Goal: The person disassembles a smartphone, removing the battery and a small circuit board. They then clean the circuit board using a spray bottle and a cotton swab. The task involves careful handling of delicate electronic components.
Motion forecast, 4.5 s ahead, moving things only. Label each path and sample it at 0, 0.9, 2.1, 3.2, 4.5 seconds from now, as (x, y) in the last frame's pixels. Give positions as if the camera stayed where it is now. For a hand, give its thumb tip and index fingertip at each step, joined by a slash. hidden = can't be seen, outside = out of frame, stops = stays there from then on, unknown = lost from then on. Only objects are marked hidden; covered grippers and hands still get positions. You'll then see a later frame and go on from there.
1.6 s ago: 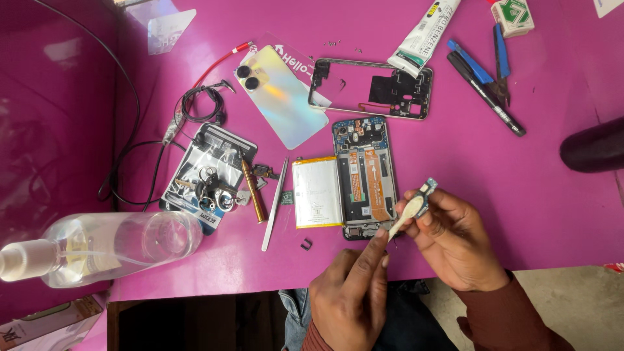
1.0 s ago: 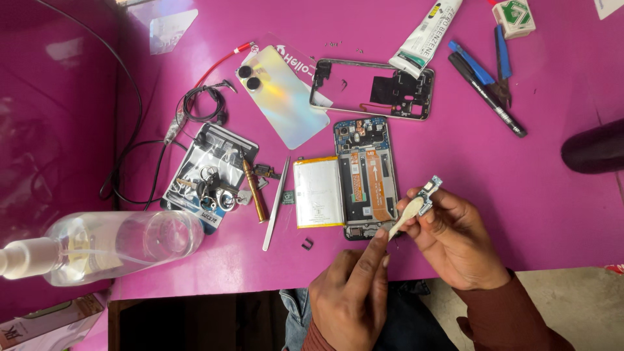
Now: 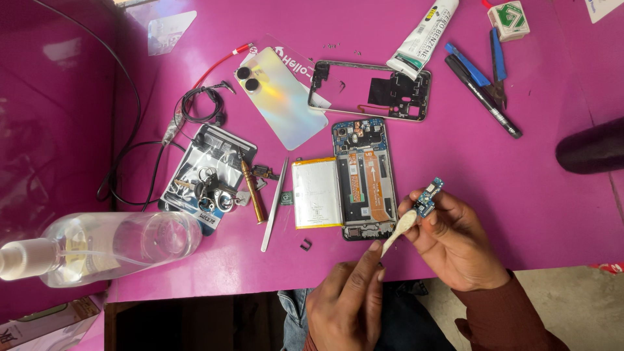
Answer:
cream toothbrush with blue bristles: (392, 239) (387, 234) (389, 226) (382, 220) (391, 221)
left hand: (379, 271)/(374, 241) (376, 268)/(369, 238) (381, 257)/(372, 231) (378, 252)/(369, 226) (385, 252)/(376, 227)
right hand: (431, 214)/(413, 197) (429, 211)/(423, 205) (422, 206)/(413, 196) (432, 204)/(425, 199) (430, 205)/(419, 205)

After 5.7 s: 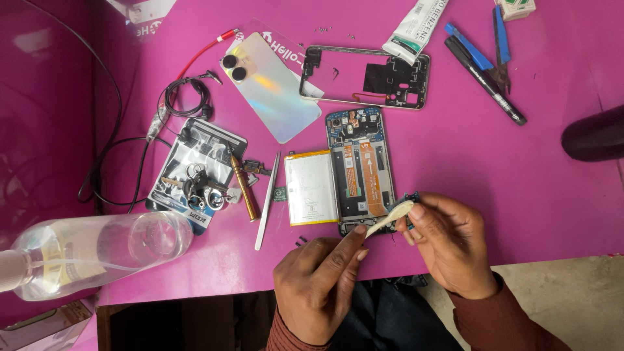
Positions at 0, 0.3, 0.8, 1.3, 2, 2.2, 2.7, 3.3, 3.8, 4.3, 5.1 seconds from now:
cream toothbrush with blue bristles: (378, 225) (359, 223) (364, 225) (360, 230) (379, 229) (359, 218) (368, 217) (384, 232) (373, 229) (367, 224) (373, 226)
left hand: (363, 253)/(362, 225) (332, 248)/(344, 221) (337, 252)/(348, 220) (332, 261)/(343, 228) (350, 256)/(364, 224) (346, 246)/(345, 220) (356, 248)/(357, 224) (358, 252)/(362, 227) (344, 254)/(351, 228) (342, 252)/(347, 224) (340, 250)/(352, 220)

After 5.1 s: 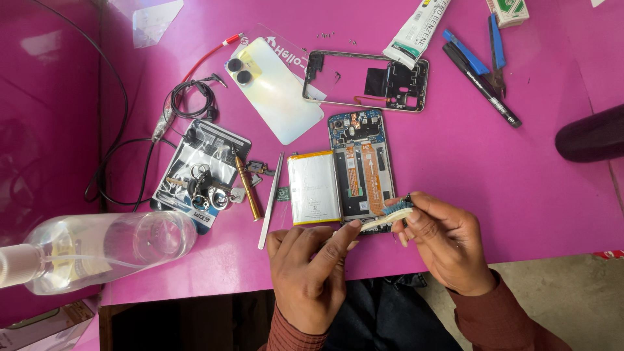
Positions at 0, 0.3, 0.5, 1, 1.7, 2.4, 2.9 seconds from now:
cream toothbrush with blue bristles: (372, 224) (362, 224) (361, 225) (368, 223) (379, 224) (371, 216) (358, 197)
small blue circuit board: (406, 206) (402, 205) (401, 203) (404, 202) (407, 204) (410, 196) (414, 183)
left hand: (341, 248)/(352, 218) (324, 252)/(344, 218) (324, 254)/(343, 218) (347, 245)/(351, 221) (371, 257)/(359, 225) (358, 234)/(351, 213) (347, 218)/(342, 198)
right hand: (416, 216)/(400, 200) (413, 216)/(395, 200) (415, 214)/(398, 196) (421, 212)/(401, 197) (416, 213)/(394, 205) (417, 208)/(402, 196) (417, 189)/(409, 181)

